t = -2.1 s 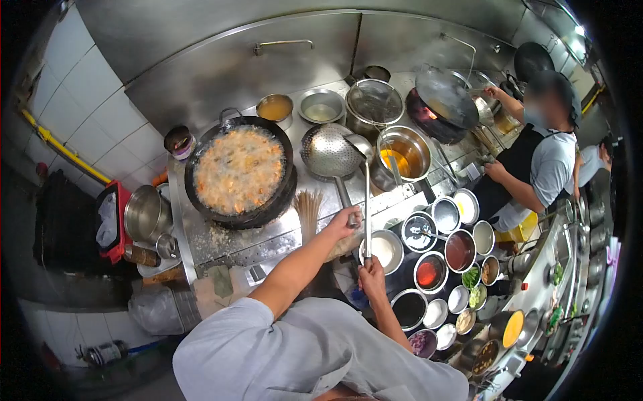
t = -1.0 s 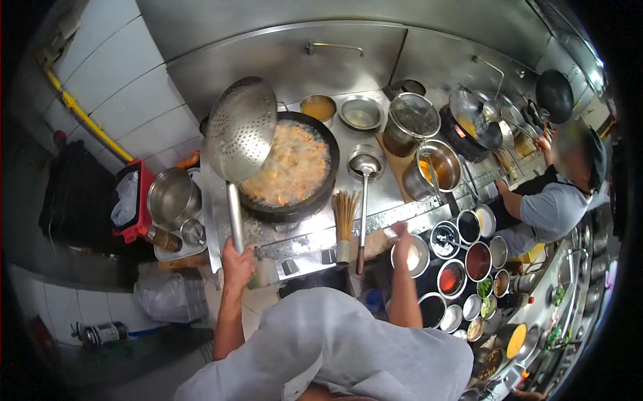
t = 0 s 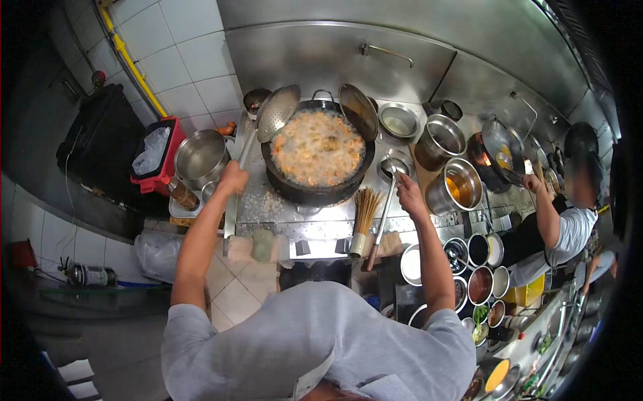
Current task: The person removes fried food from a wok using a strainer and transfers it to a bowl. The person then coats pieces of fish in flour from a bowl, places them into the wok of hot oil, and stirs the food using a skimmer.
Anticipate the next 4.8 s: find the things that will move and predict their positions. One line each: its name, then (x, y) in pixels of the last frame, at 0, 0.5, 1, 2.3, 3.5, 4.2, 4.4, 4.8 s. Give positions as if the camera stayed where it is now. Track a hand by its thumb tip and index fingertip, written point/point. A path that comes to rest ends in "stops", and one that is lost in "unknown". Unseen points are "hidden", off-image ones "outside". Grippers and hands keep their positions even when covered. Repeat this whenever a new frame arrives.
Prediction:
large perforated steel skimmer: (277, 113) (284, 137) (306, 153) (314, 144) (289, 110) (283, 113) (275, 121) (277, 142)
fine wire mesh strainer: (359, 113) (359, 134) (350, 142) (350, 113) (354, 145) (327, 130) (328, 132) (357, 130)
batch of golden fried food chunks: (318, 148) (318, 148) (318, 155) (320, 137) (293, 100) (287, 104) (281, 113) (282, 135)
left hand: (243, 173)/(241, 172) (257, 189)/(254, 190) (289, 197)/(284, 198) (306, 197)/(299, 199) (276, 169)/(269, 173) (270, 176)/(263, 180) (268, 184)/(261, 189) (279, 196)/(273, 199)
right hand: (400, 184)/(398, 171) (394, 211)/(390, 201) (357, 242)/(362, 226) (380, 213)/(381, 198) (392, 205)/(388, 198) (352, 191)/(354, 188) (358, 199)/(359, 197) (379, 224)/(378, 209)

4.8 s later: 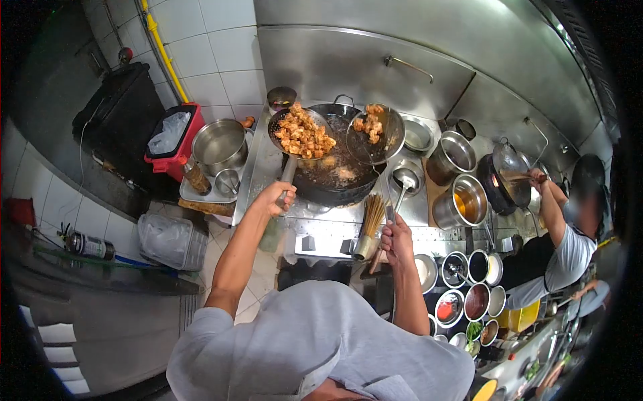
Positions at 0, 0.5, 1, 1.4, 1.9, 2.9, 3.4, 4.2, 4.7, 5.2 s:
large perforated steel skimmer: (299, 135) (325, 138) (331, 140) (322, 123) (312, 111) (302, 139) (318, 141) (308, 131) (300, 120) (298, 132)
fine wire mesh strainer: (375, 135) (358, 125) (353, 113) (383, 135) (341, 161) (369, 132) (349, 124) (377, 115) (361, 147) (365, 145)
batch of golden fried food chunks: (302, 132) (326, 136) (333, 137) (324, 119) (316, 107) (305, 136) (321, 139) (311, 128) (304, 115) (302, 128)
left hand: (295, 187)/(288, 189) (317, 185)/(311, 186) (317, 185)/(311, 186) (306, 171)/(300, 172) (295, 160)/(290, 162) (294, 188)/(288, 190) (307, 192)/(302, 193) (294, 186)/(289, 189) (287, 175)/(282, 179) (290, 183)/(285, 185)
right hand: (388, 224)/(388, 211) (391, 216)/(394, 201) (391, 212)/(395, 197) (411, 209)/(413, 197) (388, 216)/(383, 209) (390, 214)/(389, 201) (376, 210)/(379, 193) (398, 202)/(401, 190) (384, 209)/(382, 210) (383, 218)/(383, 209)

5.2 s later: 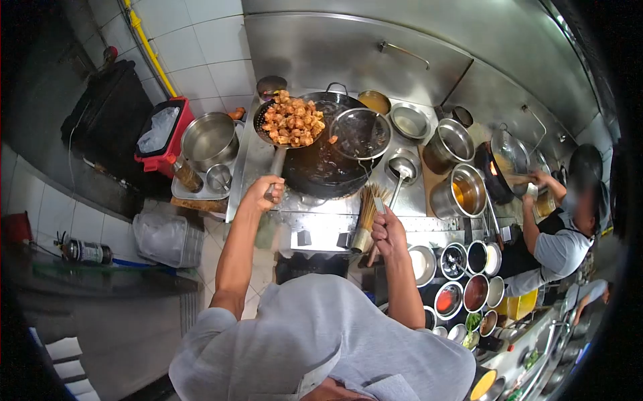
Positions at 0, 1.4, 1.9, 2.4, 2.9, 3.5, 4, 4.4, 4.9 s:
large perforated steel skimmer: (288, 124) (330, 123) (330, 117) (328, 126) (356, 163) (444, 388) outside outside outside
long steel ladle with wooden grip: (395, 196) (395, 196) (395, 200) (405, 212) (413, 298) outside outside outside outside
fine wire mesh strainer: (360, 134) (457, 138) stops
batch of golden fried food chunks: (292, 120) (336, 118) (336, 111) (334, 123) (373, 179) (449, 390) outside outside outside
left hand: (282, 179)/(277, 181) (310, 185)/(305, 188) (310, 181)/(308, 183) (290, 180)/(280, 184) (280, 210)/(286, 213) (365, 388)/(366, 384) outside outside outside
right hand: (380, 214)/(380, 203) (468, 196)/(465, 196) (371, 247)/(374, 248) (369, 268)/(370, 273) (344, 338)/(341, 348) outside outside outside outside

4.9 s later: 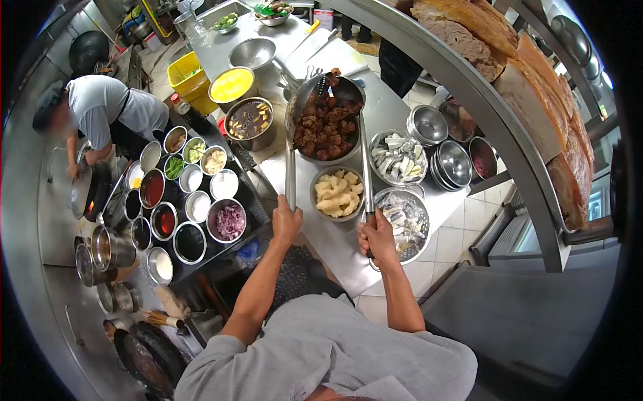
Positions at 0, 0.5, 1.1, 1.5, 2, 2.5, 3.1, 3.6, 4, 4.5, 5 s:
large perforated steel skimmer: (305, 108) (306, 111) (305, 96) (312, 92) (274, 90) (165, 209) (134, 319) (120, 302) stops
long steel ladle with wooden grip: (364, 155) (370, 147) (368, 163) (364, 170) (351, 158) (231, 245) (148, 309) (129, 297) (137, 303) (147, 303) (147, 303)
left hand: (298, 209)/(287, 203) (284, 211)/(276, 203) (287, 207)/(279, 199) (292, 200)/(284, 195) (280, 212)/(276, 206) (212, 313)/(211, 307) (172, 355)/(176, 359) (138, 310)/(140, 310) (147, 317)/(151, 313) (185, 337)/(190, 335) (227, 305)/(232, 305)
right hand: (360, 225)/(365, 216) (370, 231)/(373, 217) (370, 252)/(372, 229) (367, 254)/(374, 229) (363, 260)/(371, 234) (292, 302)/(278, 276) (198, 341)/(185, 324) (155, 316)/(146, 306) (158, 314)/(149, 306) (185, 315)/(187, 309) (360, 278)/(355, 275)

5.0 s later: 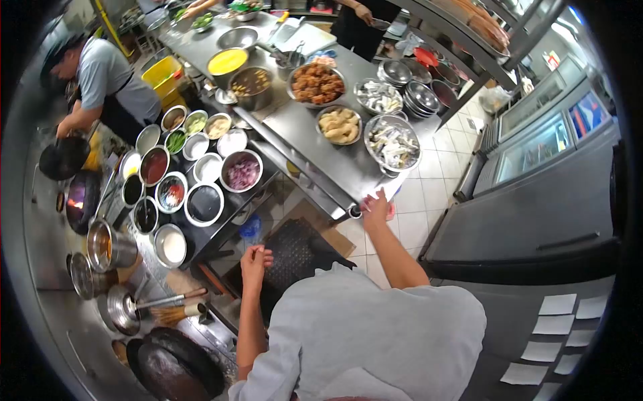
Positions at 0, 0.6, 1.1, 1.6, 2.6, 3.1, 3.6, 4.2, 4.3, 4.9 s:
two-handled steel colander bowl: (392, 142) (401, 144) (359, 144) (218, 242) outside outside outside outside outside outside
handful of floured fish pieces: hidden hidden hidden hidden hidden outside outside outside outside (165, 379)
left hand: (261, 247)/(265, 247) (373, 166)/(369, 166) (333, 169)/(336, 166) (238, 269)/(238, 265) outside outside outside (251, 400)/(248, 400) (254, 400)/(251, 400) outside
right hand: (378, 188)/(372, 192) (402, 168)/(397, 165) (381, 165)/(396, 155) (238, 259)/(195, 241) outside outside outside outside outside outside

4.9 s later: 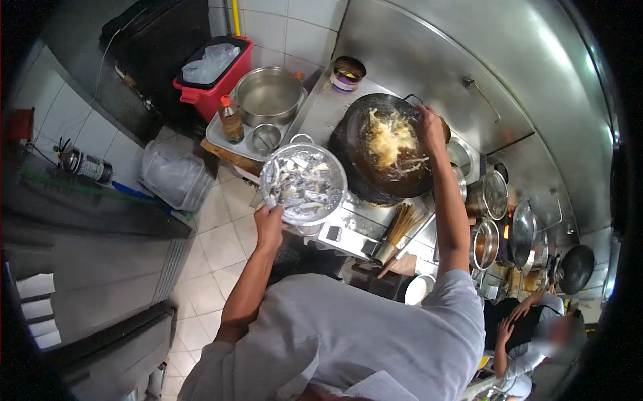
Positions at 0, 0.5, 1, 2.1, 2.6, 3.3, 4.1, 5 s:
two-handled steel colander bowl: (302, 183) (311, 184) (313, 187) (334, 172) (345, 168) (327, 171) (326, 171) (340, 175)
handful of floured fish pieces: hidden hidden hidden (332, 163) (373, 133) (391, 142) stops
left hand: (281, 206)/(285, 199) (287, 206)/(291, 202) (286, 206)/(290, 201) (303, 191)/(308, 185) (315, 183)/(319, 183) (300, 192)/(303, 187) (296, 190)/(301, 192) (310, 191)/(312, 195)
right hand: (416, 120)/(415, 109) (298, 212)/(290, 166) (305, 209)/(285, 177) (333, 176)/(328, 147) (369, 142)/(374, 121) (422, 124)/(426, 114) (316, 183)/(325, 147) (313, 180)/(309, 156)

